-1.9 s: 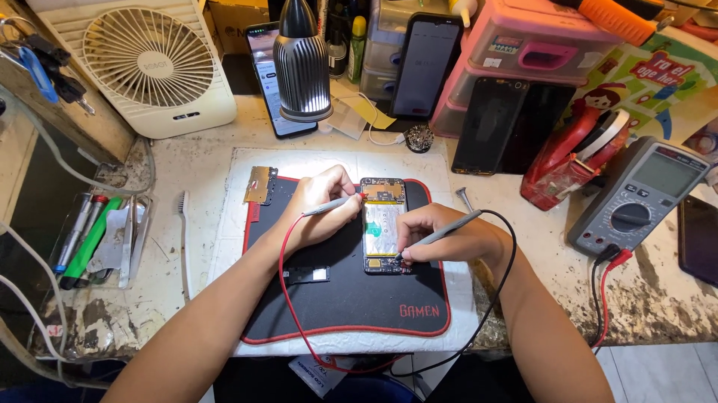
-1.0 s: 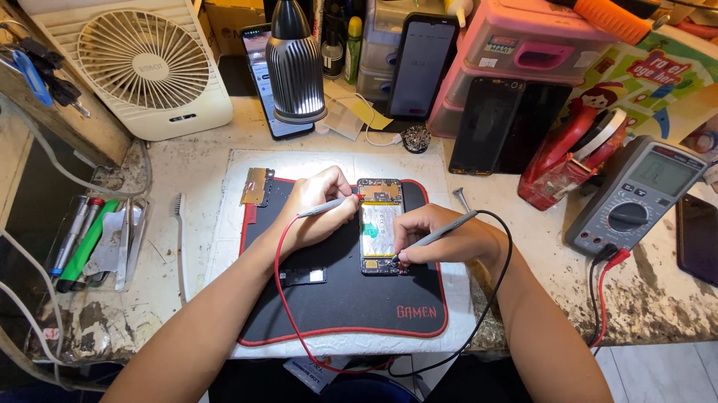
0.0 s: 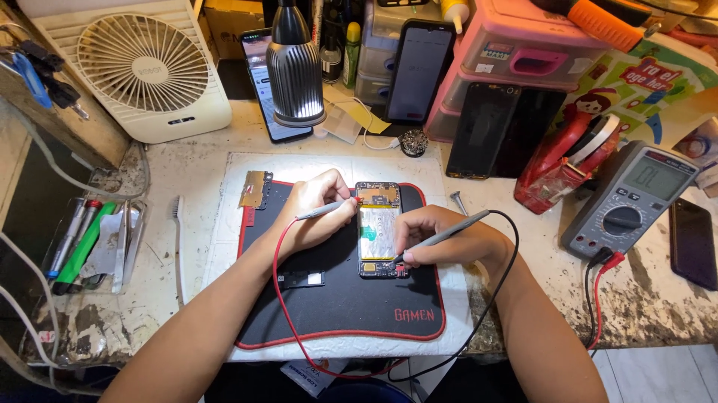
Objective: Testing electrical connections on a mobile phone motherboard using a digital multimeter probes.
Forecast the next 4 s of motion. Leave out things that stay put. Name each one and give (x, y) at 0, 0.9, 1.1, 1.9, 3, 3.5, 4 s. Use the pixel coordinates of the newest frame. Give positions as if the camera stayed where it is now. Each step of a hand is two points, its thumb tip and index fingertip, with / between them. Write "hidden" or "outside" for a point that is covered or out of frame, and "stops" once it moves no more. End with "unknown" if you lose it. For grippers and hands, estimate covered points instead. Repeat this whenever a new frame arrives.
grey multimeter probe with red lead: (328, 208) (334, 241) (335, 242) stops
grey multimeter probe with black lead: (444, 234) (448, 201) stops
left hand: (352, 203)/(347, 204) (365, 260)/(362, 257) (366, 260)/(363, 259) (374, 261)/(368, 261) stops
right hand: (402, 253)/(396, 253) (407, 193)/(404, 194) stops

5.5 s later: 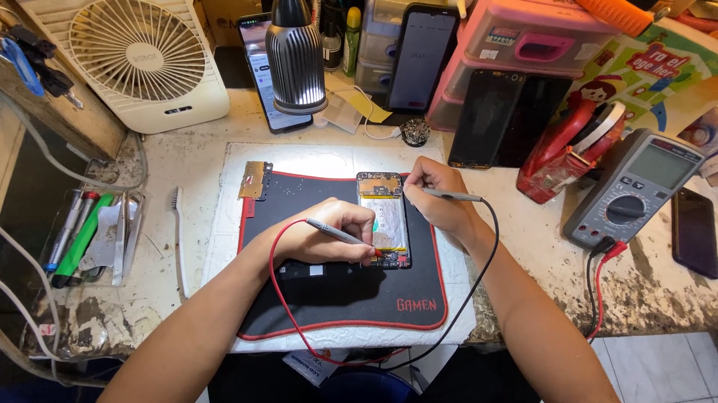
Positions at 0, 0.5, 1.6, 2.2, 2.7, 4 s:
grey multimeter probe with red lead: (340, 235) (327, 207) (302, 182) (329, 226) stops
grey multimeter probe with black lead: (447, 194) (462, 191) (452, 192) (444, 194) stops
left hand: (373, 254)/(368, 256) (367, 213)/(363, 212) (347, 186)/(348, 180) (362, 255)/(363, 252) stops

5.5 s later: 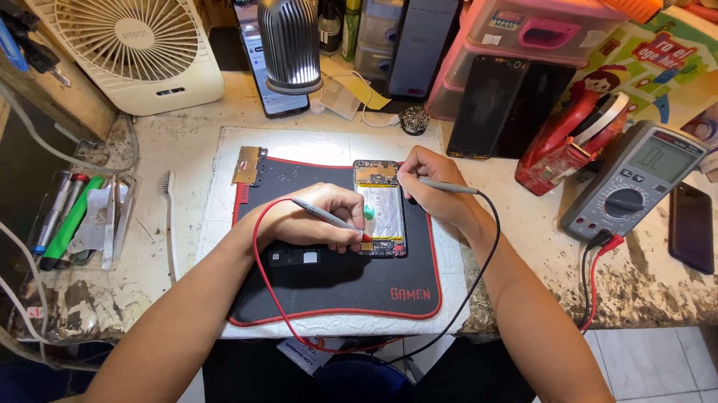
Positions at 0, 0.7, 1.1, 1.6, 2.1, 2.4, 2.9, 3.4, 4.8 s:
grey multimeter probe with red lead: (329, 217) (328, 217) (328, 217) (317, 178) (321, 182) stops
grey multimeter probe with black lead: (441, 185) (441, 184) (441, 185) (443, 197) (441, 205) (435, 216) stops
left hand: (360, 243)/(360, 241) (360, 243)/(360, 242) (361, 243)/(361, 240) (348, 180)/(345, 175) (349, 184)/(345, 181) stops
right hand: (401, 181)/(396, 179) (402, 181)/(396, 180) (401, 181)/(397, 180) (393, 211)/(393, 213) (393, 222)/(390, 225) (387, 236)/(386, 242) (385, 235)/(382, 241) stops

